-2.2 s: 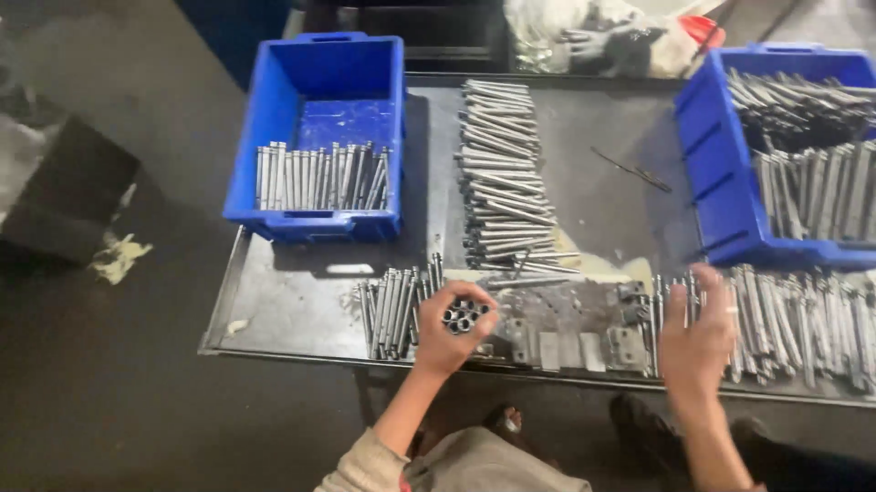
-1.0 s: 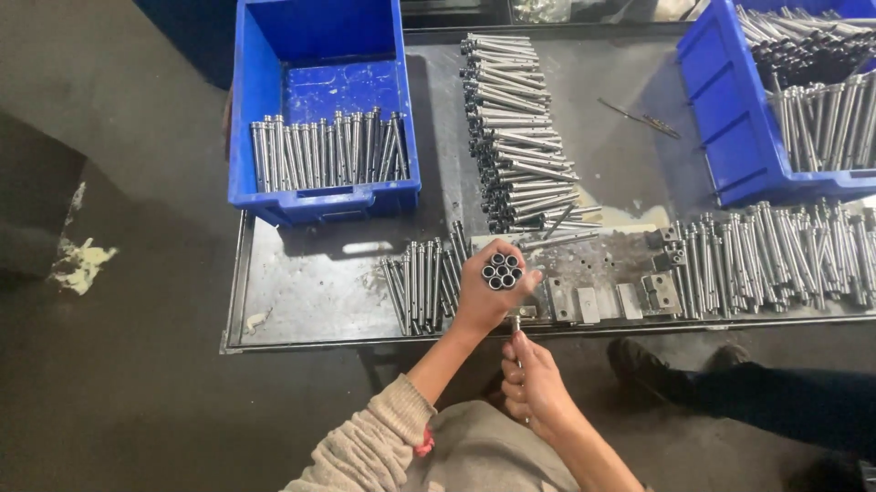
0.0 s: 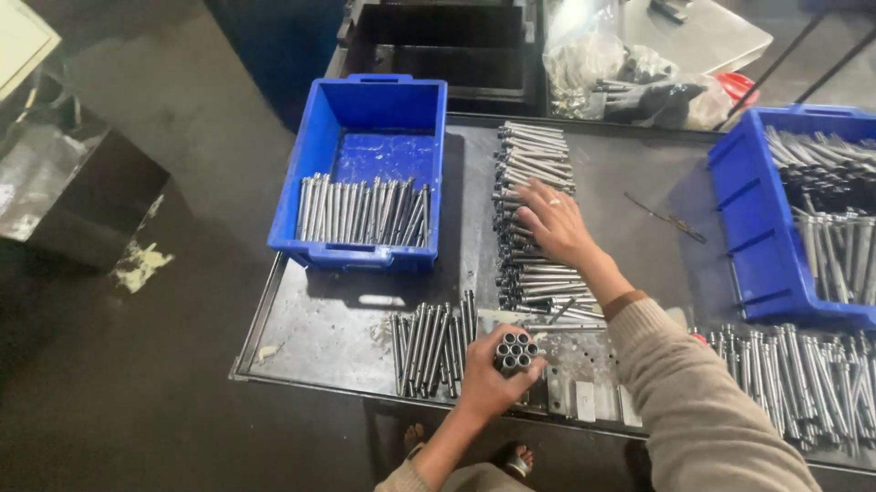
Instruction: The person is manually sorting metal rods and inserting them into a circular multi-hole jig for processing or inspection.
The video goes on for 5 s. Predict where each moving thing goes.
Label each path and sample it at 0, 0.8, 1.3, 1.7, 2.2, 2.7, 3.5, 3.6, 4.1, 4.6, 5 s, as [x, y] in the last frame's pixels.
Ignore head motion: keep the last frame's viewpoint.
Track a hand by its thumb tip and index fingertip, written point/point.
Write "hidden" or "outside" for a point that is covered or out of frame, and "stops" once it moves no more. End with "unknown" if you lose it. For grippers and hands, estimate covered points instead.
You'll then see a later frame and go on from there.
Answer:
bunch of steel rods: [515, 353] [487, 344] [487, 343] [489, 340] [490, 340] [494, 348] [496, 349] [499, 350] [508, 361] [487, 352] [482, 357]
steel rod: hidden [524, 420] [502, 433] [499, 431] [507, 437] [499, 453] [623, 434] [720, 391] hidden hidden hidden
steel rod: hidden hidden hidden hidden hidden hidden hidden hidden [532, 362] [502, 455] [500, 451]
left hand: [543, 353]/[534, 341] [522, 346]/[511, 349] [518, 341]/[510, 346] [515, 341]/[518, 336] [514, 339]/[524, 337] [518, 343]/[526, 335] [528, 347]/[533, 345] [530, 350]/[531, 340] [531, 364]/[540, 343] [514, 352]/[526, 355] [510, 352]/[521, 368]
right hand: [524, 205]/[517, 179] [524, 406]/[507, 426] [503, 413]/[493, 446] [504, 413]/[492, 444] [509, 425]/[499, 460] [506, 436]/[499, 468] [600, 425]/[600, 417] [708, 395]/[702, 384] [553, 373]/[552, 375] [507, 419]/[492, 450] [506, 409]/[493, 436]

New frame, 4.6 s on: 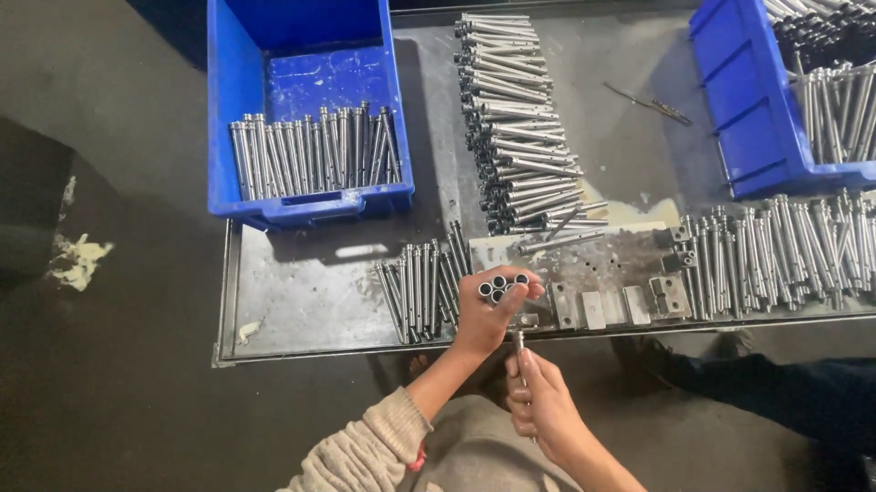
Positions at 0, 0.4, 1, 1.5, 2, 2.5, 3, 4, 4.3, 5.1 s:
bunch of steel rods: [500, 288] [494, 294] [506, 291] [516, 291] [530, 289] [534, 279] [529, 272] [498, 285] [490, 287] [494, 274]
steel rod: [526, 383] [523, 379] [539, 355] [613, 333] [619, 302] [621, 302] hidden hidden hidden hidden
left hand: [531, 282]/[540, 282] [525, 283]/[537, 296] [547, 288]/[543, 304] [553, 286]/[548, 301] [569, 288]/[548, 297] [569, 281]/[551, 296] [562, 276]/[535, 298] [533, 277]/[533, 267] [529, 273]/[530, 282] [527, 268]/[529, 261]
right hand: [525, 347]/[515, 380] [521, 338]/[514, 367] [539, 342]/[533, 377] [598, 335]/[591, 325] [585, 306]/[580, 301] [585, 305]/[587, 302] [779, 221]/[825, 211] [522, 347]/[505, 373] [524, 343]/[515, 372] [535, 342]/[529, 371]

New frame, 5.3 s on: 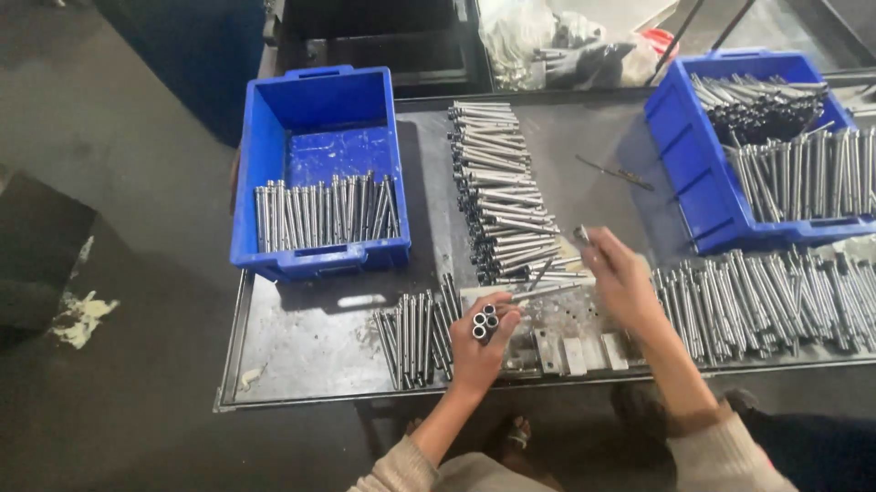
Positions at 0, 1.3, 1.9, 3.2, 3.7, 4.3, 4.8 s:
bunch of steel rods: [485, 323] [478, 327] [497, 320] [504, 320] [479, 334] [482, 324] [486, 316]
steel rod: hidden [508, 410] [526, 404] hidden hidden hidden hidden
steel rod: hidden hidden hidden hidden [546, 332] [506, 404] [531, 420]
left hand: [515, 312]/[514, 296] [485, 320]/[519, 311] [499, 318]/[525, 301] [501, 326]/[512, 293] [490, 319]/[522, 310] [479, 315]/[513, 312] [483, 313]/[512, 308]
right hand: [583, 249]/[568, 242] [507, 384]/[500, 416] [522, 382]/[521, 415] [714, 282]/[756, 256] [536, 342]/[529, 357] [504, 385]/[502, 419] [520, 380]/[518, 413]

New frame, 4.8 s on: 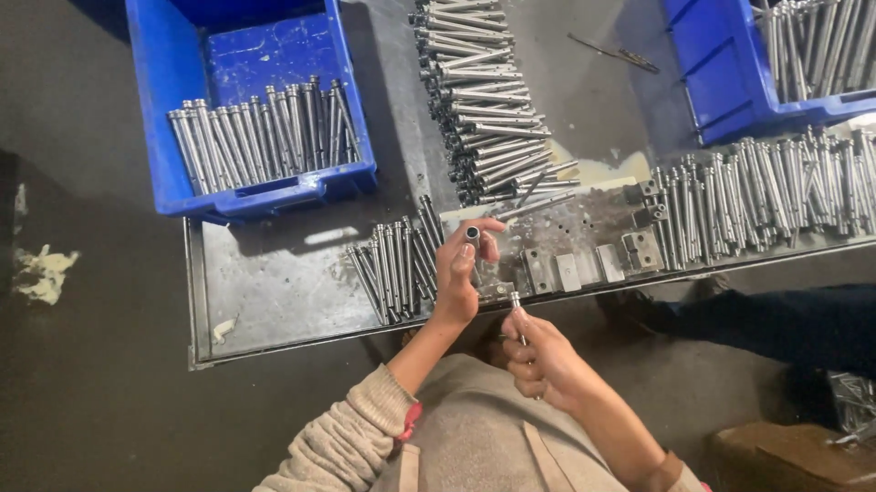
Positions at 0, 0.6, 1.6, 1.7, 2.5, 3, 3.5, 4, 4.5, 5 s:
steel rod: [526, 344] [591, 277] hidden hidden hidden hidden hidden hidden hidden hidden
steel rod: hidden hidden [513, 244] [529, 282] [503, 320] [488, 38] hidden hidden hidden hidden
steel rod: hidden hidden hidden hidden hidden hidden [494, 252] [500, 344] [499, 334] [481, 379]
left hand: [469, 245]/[502, 234] [462, 243]/[499, 231] [480, 253]/[509, 218] [468, 242]/[497, 216] [466, 237]/[503, 234] [469, 246]/[510, 245] [503, 249]/[503, 219] [464, 252]/[503, 238] [466, 242]/[503, 243] [458, 237]/[496, 236]
right hand: [513, 306]/[512, 339] [557, 282]/[556, 279] [506, 257]/[505, 270] [529, 289]/[515, 315] [506, 301]/[499, 332] [462, 53]/[453, 28] [521, 248]/[501, 229] [492, 315]/[491, 348] [495, 308]/[497, 344] [480, 377]/[487, 387]

